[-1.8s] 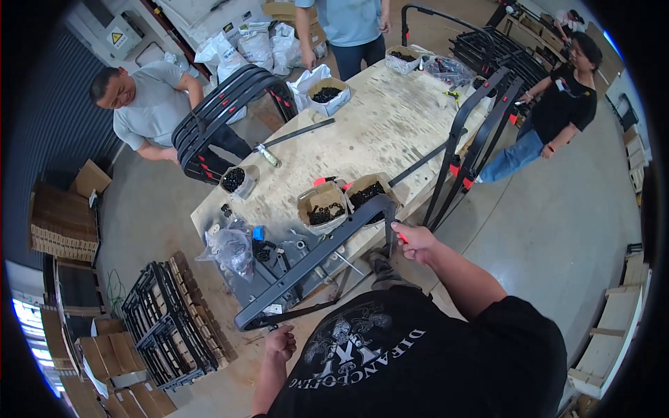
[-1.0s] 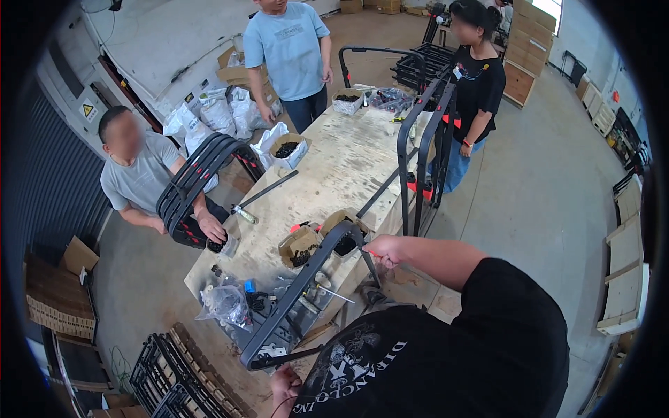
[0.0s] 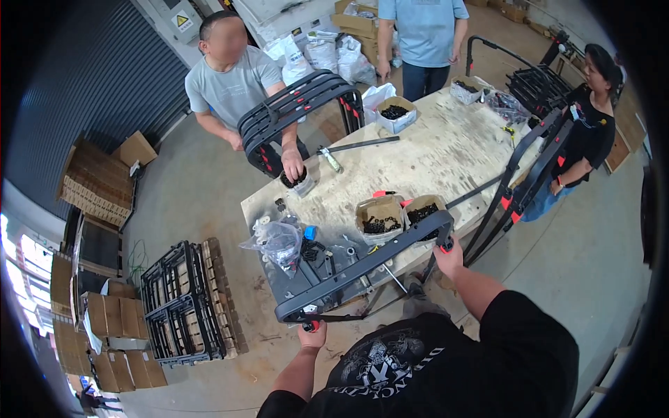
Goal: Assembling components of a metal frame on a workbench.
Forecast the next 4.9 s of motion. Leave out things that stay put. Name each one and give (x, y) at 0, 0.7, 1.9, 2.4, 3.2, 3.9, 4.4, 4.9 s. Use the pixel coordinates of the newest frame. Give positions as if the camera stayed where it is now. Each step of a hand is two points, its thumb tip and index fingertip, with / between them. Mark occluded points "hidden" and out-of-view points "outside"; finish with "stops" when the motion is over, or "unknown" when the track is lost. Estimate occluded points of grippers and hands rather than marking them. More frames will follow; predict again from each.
small black and red plastic clip: hidden hidden hidden hidden (250, 251) (311, 270) (329, 281) (329, 279)
left hand: (323, 321)/(316, 320) (325, 324)/(312, 320) (290, 250)/(280, 239) (283, 252)/(273, 242) (260, 254)/(258, 249) (314, 275)/(310, 266) (337, 284)/(328, 277) (337, 282)/(329, 277)
right hand: (435, 249)/(446, 239) (341, 187)/(343, 177) (337, 240)/(341, 238) (334, 244)/(337, 239) (334, 237)/(338, 231) (344, 235)/(347, 226) (340, 232)/(344, 223) (340, 233)/(343, 222)

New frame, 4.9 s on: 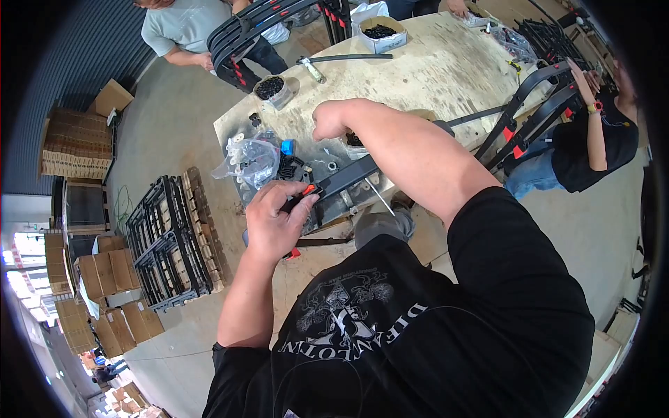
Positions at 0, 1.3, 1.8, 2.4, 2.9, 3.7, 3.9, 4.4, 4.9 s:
left hand: (312, 198)/(302, 192) (317, 203)/(306, 172) (306, 197)/(299, 174) (308, 203)/(304, 188) (309, 200)/(310, 179) (309, 200)/(307, 189) (309, 201)/(309, 191) (309, 202)/(304, 195) (330, 168)/(322, 142)

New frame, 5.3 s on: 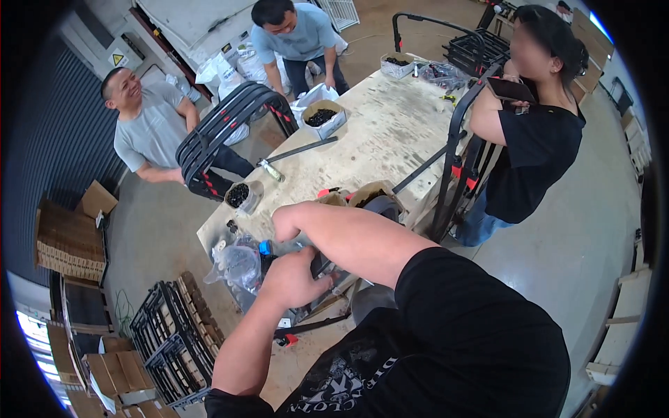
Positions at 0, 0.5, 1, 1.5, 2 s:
black metal U-shaped frame with red fittings: (323, 261) (323, 261) (323, 261) (323, 261) (357, 294)
small black and red plastic clip: hidden hidden (282, 263) (283, 282) (302, 338)
left hand: (333, 278)/(315, 258) (328, 264)/(314, 248) (288, 274)/(292, 272) (280, 284)/(277, 282) (312, 336)/(302, 334)
right hand: (281, 243)/(287, 235) (287, 240)/(287, 234) (282, 233)/(286, 226) (263, 206)/(268, 199) (405, 275)/(414, 264)

